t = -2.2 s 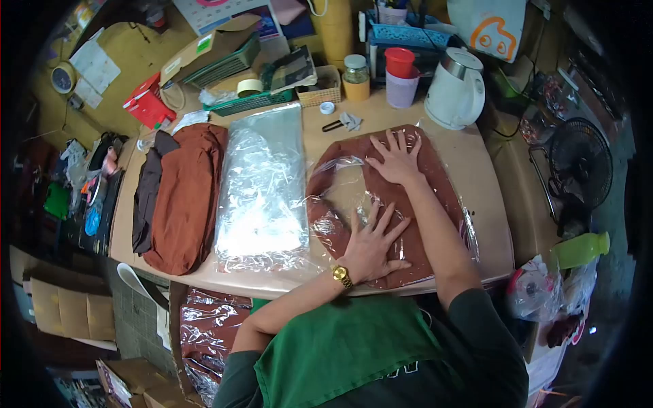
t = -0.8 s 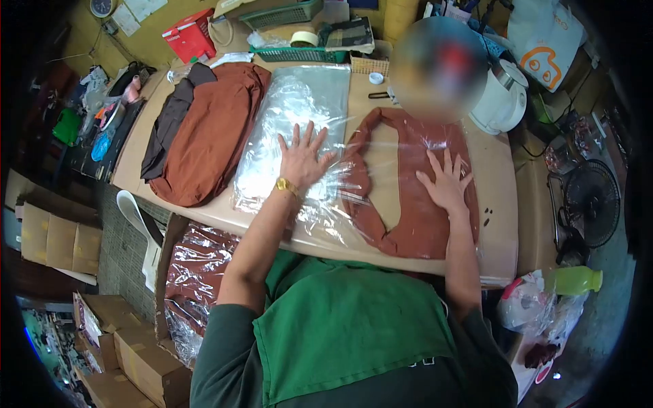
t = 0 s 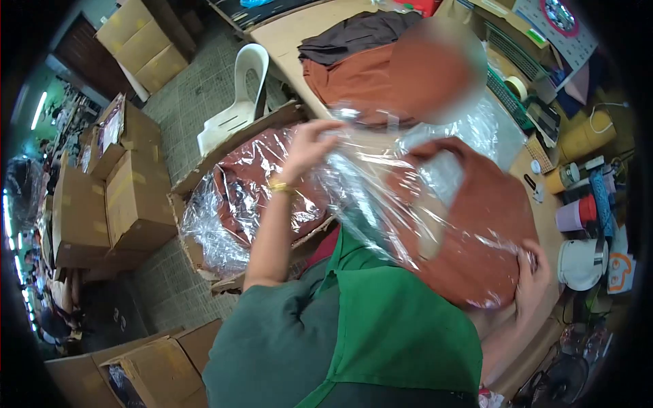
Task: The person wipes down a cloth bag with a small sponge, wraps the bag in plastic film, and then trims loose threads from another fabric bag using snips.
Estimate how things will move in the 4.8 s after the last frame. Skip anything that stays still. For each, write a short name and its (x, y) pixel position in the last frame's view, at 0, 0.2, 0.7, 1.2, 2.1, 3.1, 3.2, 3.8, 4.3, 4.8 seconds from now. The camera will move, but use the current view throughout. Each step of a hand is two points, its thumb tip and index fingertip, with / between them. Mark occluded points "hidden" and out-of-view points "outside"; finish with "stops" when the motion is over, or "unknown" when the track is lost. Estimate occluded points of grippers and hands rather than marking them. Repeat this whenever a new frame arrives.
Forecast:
brown cloth bag in clear plastic wrap: (449, 219) (314, 171) (274, 188) (284, 187) (296, 180) stops
brown fabric bag with dark lining pulled out: (377, 69) (377, 69) (377, 69) (377, 69) (377, 69) (394, 70) (405, 85) (402, 87) (458, 211) (467, 242)
black thread snips: (531, 183) (531, 183) (531, 183) (531, 183) (531, 183) (497, 250) (484, 255) (493, 258) (532, 285) (515, 273)
left hand: (336, 139)/(341, 123) (191, 172)/(187, 162) (258, 203)/(233, 194) (248, 195)/(241, 188) (387, 124)/(384, 110) (451, 99)/(441, 99) (481, 156)/(486, 143) (439, 178)/(443, 153) (492, 271)/(512, 247) (435, 249)/(452, 223)
right hand: (519, 254)/(522, 243) (404, 177)/(403, 158) (349, 198)/(344, 183) (500, 233)/(502, 227) (542, 174)/(545, 176) (514, 248)/(514, 240) (499, 242)/(503, 235) (491, 268)/(501, 261) (533, 263)/(538, 259) (518, 276)/(517, 266)

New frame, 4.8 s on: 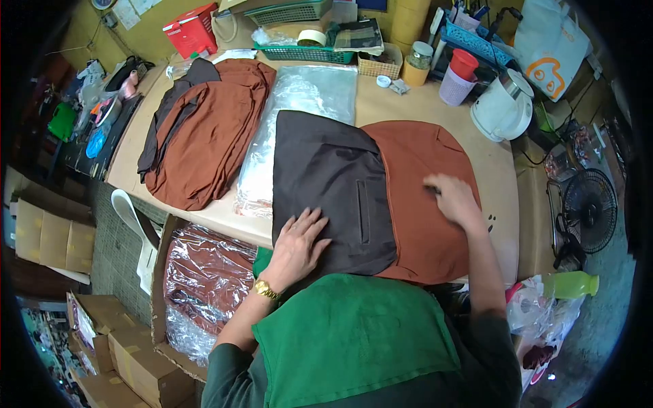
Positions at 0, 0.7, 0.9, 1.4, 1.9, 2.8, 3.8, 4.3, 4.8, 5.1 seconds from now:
brown fabric bag with dark lining pulled out: (375, 199) (392, 205) stops
black thread snips: (434, 189) (350, 143) (358, 162) (365, 182) (347, 170) (373, 170) (402, 144) (396, 146) (342, 166) (362, 169)
left hand: (328, 247)/(324, 214) (314, 171)/(280, 141) (325, 162)/(326, 155) (323, 177)/(328, 172) (299, 170)/(314, 179) (318, 173)/(330, 186) (324, 157)/(325, 156) (289, 160)/(298, 166) (295, 164)/(303, 177) (297, 168)/(305, 178)
right hand: (437, 190)/(428, 183) (334, 151)/(341, 142) (335, 165)/(337, 155) (340, 175)/(349, 185) (353, 186)/(355, 160) (355, 169)/(371, 169) (383, 136)/(381, 144) (376, 140)/(376, 146) (342, 181)/(347, 150) (349, 174)/(355, 148)

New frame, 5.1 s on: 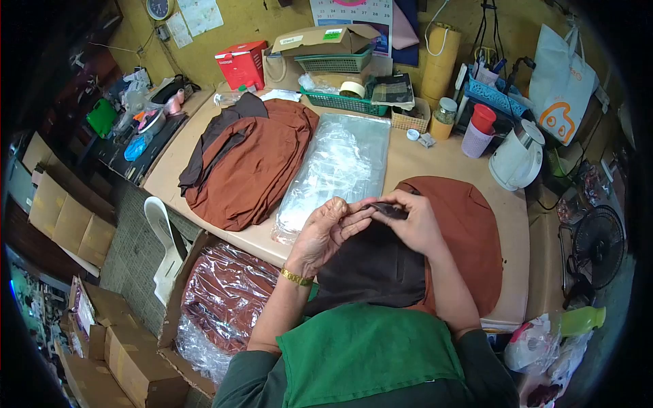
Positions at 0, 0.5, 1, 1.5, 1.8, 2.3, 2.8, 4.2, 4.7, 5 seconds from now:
black thread snips: (391, 210) (401, 201) (402, 171) (370, 209) (395, 199) (403, 189) (403, 200) (403, 192) (371, 207) (369, 208)
left hand: (341, 203)/(346, 212) (365, 212)/(362, 194) (346, 205)/(351, 213) (345, 205)/(350, 211) (350, 207)/(354, 214) (362, 211)/(361, 202) (372, 207)/(371, 190) (349, 196)/(354, 202) stops
right hand: (380, 213)/(387, 192) (380, 202)/(388, 212) (389, 180)/(397, 175) (376, 217)/(381, 211) (379, 199)/(384, 189) (383, 192)/(389, 200) (380, 200)/(391, 205) (382, 196)/(391, 189) (377, 212)/(383, 207) (379, 211)/(385, 212)

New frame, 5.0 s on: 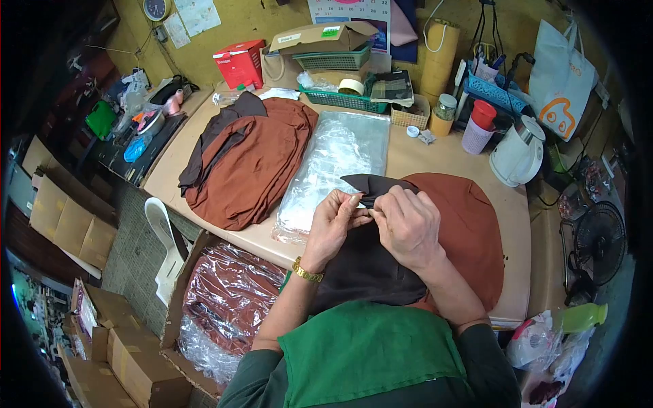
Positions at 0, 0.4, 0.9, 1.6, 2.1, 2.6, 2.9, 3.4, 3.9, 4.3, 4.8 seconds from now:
brown fabric bag with dark lining pulled out: (410, 247) (412, 247) (413, 246) (402, 227) (421, 216) (429, 222) stops
black thread snips: (369, 206) (373, 206) (404, 185) hidden hidden hidden (384, 201) (391, 198) (397, 196) (401, 204) (401, 204)
left hand: (354, 194)/(356, 201) (355, 196)/(358, 203) (315, 183)/(342, 196) (319, 215)/(321, 226) (339, 201)/(328, 187) (354, 206)/(351, 212) (351, 200)/(350, 209) (349, 198)/(348, 204) (356, 194)/(349, 193) (304, 185)/(310, 199) (364, 212)/(357, 218)
right hand: (380, 209)/(385, 209) (382, 211)/(389, 212) (388, 184)/(392, 197) (430, 214)/(425, 195) (453, 204)/(447, 186) (452, 203)/(446, 184) (384, 208)/(387, 194) (366, 205)/(368, 195) (386, 191)/(401, 184) (393, 198)/(400, 195) (392, 197)/(398, 196)

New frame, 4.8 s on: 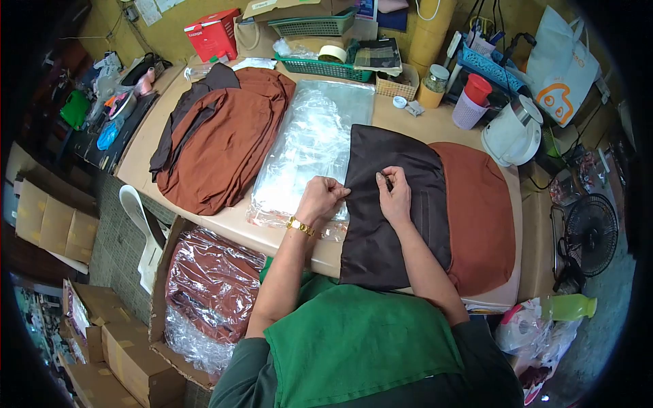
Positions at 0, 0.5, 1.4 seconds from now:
black thread snips: (388, 182) (378, 183) (348, 184)
left hand: (347, 190)/(339, 197) (340, 195)/(337, 200) (335, 179)/(338, 187)
right hand: (378, 174)/(385, 173) (371, 179)/(380, 173) (353, 185)/(356, 176)

